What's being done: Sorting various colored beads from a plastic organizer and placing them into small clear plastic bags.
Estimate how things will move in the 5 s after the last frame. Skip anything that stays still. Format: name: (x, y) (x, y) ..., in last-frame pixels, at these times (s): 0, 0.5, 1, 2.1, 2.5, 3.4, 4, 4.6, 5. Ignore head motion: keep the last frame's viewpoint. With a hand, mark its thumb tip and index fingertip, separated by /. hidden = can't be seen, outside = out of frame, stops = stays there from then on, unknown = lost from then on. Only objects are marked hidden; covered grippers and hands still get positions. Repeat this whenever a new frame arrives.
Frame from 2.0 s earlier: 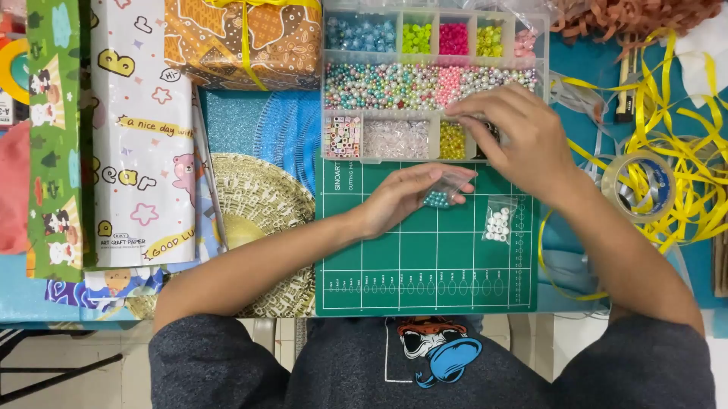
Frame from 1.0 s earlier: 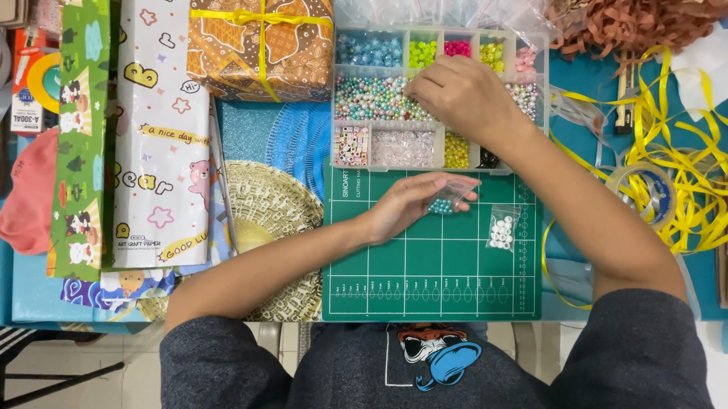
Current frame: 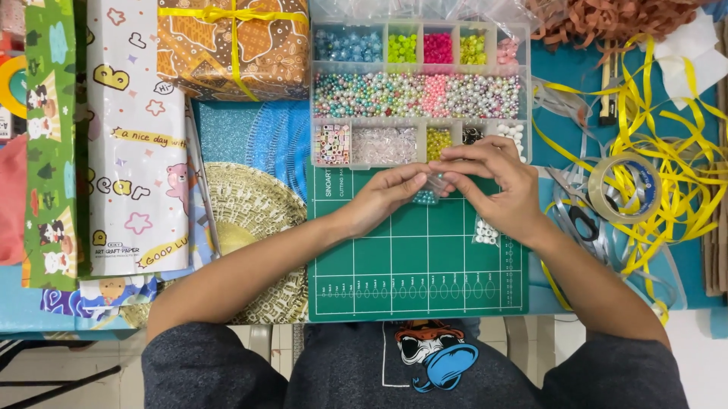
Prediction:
right hand: (445, 172)/(442, 156) (399, 103)/(390, 102) (370, 81)/(357, 85) (453, 163)/(443, 161) (452, 165)/(438, 162) (448, 137)/(435, 131) (359, 55)/(351, 76) (346, 75)/(350, 74) (353, 99)/(349, 90)

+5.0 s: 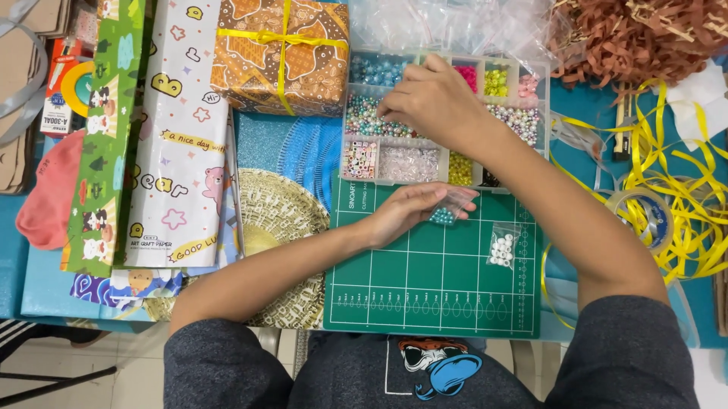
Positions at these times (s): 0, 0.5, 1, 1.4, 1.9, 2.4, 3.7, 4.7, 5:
right hand: (383, 119)/(379, 111) (381, 121)/(380, 117) (393, 130)/(386, 123) (387, 112)/(384, 108) (379, 127)/(376, 122) (428, 140)/(426, 132) (482, 192)/(473, 184) (480, 183)/(469, 182) (412, 129)/(403, 125)

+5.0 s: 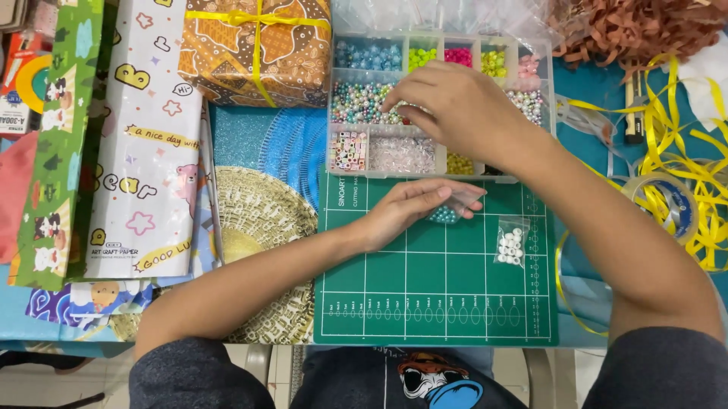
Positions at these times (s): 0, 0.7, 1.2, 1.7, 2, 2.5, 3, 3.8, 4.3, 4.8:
teal bead: hidden hidden hidden hidden hidden (422, 115) (437, 110) (475, 190) hidden hidden
right hand: (400, 114)/(390, 109) (377, 100)/(372, 98) (378, 103)/(366, 100) (367, 98)/(365, 95) (390, 93)/(379, 89) (427, 122)/(425, 110) (441, 114)/(425, 88) (480, 189)/(476, 162) (472, 175)/(464, 158) (378, 80)/(346, 77)

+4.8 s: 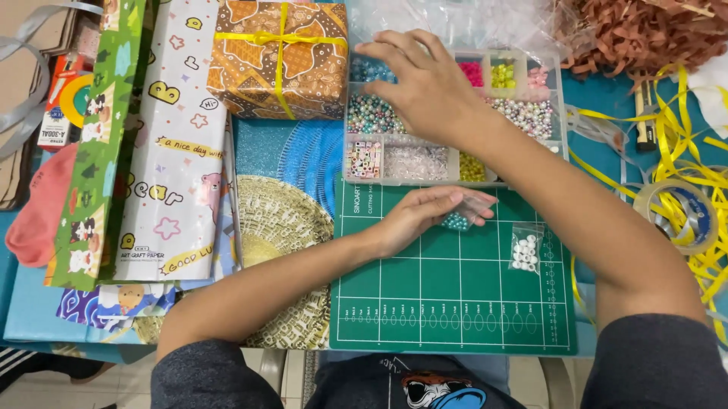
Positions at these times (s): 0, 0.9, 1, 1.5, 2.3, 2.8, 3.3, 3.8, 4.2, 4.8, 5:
small clear bag of teal beads: (460, 217) (460, 214) (459, 214) (461, 213) (468, 211) (467, 211) (465, 213) (473, 201) (477, 216) (463, 214) (468, 188)
teal bead: hidden hidden hidden (391, 108) (493, 193) hidden hidden hidden hidden hidden hidden
left hand: (461, 196)/(492, 201) (461, 194)/(492, 199) (461, 195)/(493, 198) (460, 196)/(491, 197) (464, 196)/(493, 199) (462, 198)/(490, 197) (463, 197)/(490, 198) (476, 223)/(496, 192) (461, 193)/(493, 208) (465, 195)/(485, 190) (467, 199)/(485, 188)
right hand: (394, 93)/(364, 90) (367, 106)/(373, 106) (364, 104)/(374, 104) (392, 112)/(390, 105) (496, 190)/(491, 184) (503, 186)/(485, 185) (487, 196)/(489, 185) (496, 193)/(495, 187) (495, 199)/(489, 198) (477, 198)/(477, 197) (463, 160)/(469, 160)

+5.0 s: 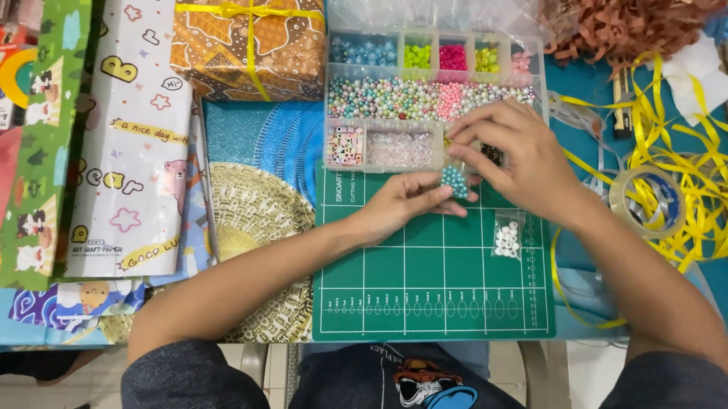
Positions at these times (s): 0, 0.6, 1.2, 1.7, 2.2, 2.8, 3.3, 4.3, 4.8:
small clear bag of teal beads: (454, 176) (435, 193) (439, 197) (438, 197) (438, 198) (442, 196) (439, 199) (459, 213) (454, 213)
teal bead: hidden hidden hidden hidden hidden (452, 130) hidden hidden (481, 190)
left hand: (452, 188)/(471, 176) (433, 163)/(463, 172) (443, 178)/(472, 177) (443, 177)/(472, 177) (442, 176)/(474, 177) (445, 170)/(471, 176) (443, 170)/(470, 178) (466, 192)/(489, 189) (461, 190)/(483, 188)
right hand: (449, 148)/(454, 147) (450, 173)/(448, 175) (376, 108)/(364, 106) (353, 107)/(349, 99) (367, 82)/(353, 81) (457, 132)/(454, 119) (417, 88)/(405, 80) (479, 191)/(474, 183) (480, 190)/(471, 165)

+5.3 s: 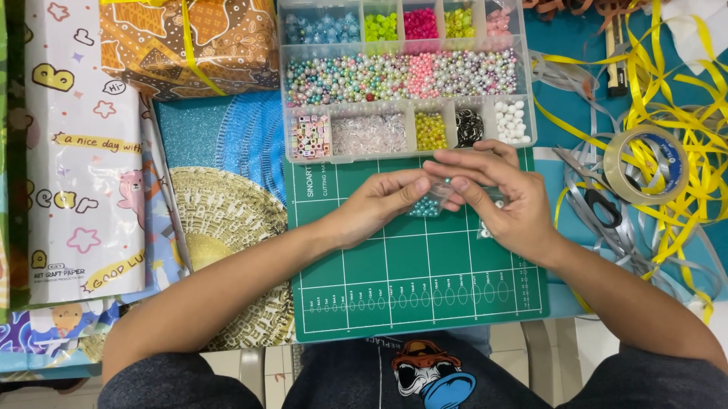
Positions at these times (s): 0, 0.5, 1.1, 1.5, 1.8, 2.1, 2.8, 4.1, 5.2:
small clear bag of teal beads: (428, 202) (427, 202) (429, 207) (456, 184) (476, 176) (455, 201) (452, 204) (406, 193) (409, 188)
left hand: (434, 179)/(460, 178) (426, 176)/(453, 174) (432, 179)/(457, 179) (400, 169)/(427, 170) (450, 377)/(438, 367) (380, 382)/(375, 381) (387, 399)/(388, 396) (401, 160)/(443, 178) (399, 156)/(442, 165)
right hand: (453, 179)/(437, 157) (440, 191)/(440, 182) (446, 193)/(450, 186) (488, 168)/(489, 170) (514, 158)/(516, 160) (488, 184)/(491, 183) (484, 186)/(486, 184) (290, 60)/(285, 52) (351, 58)/(333, 54)

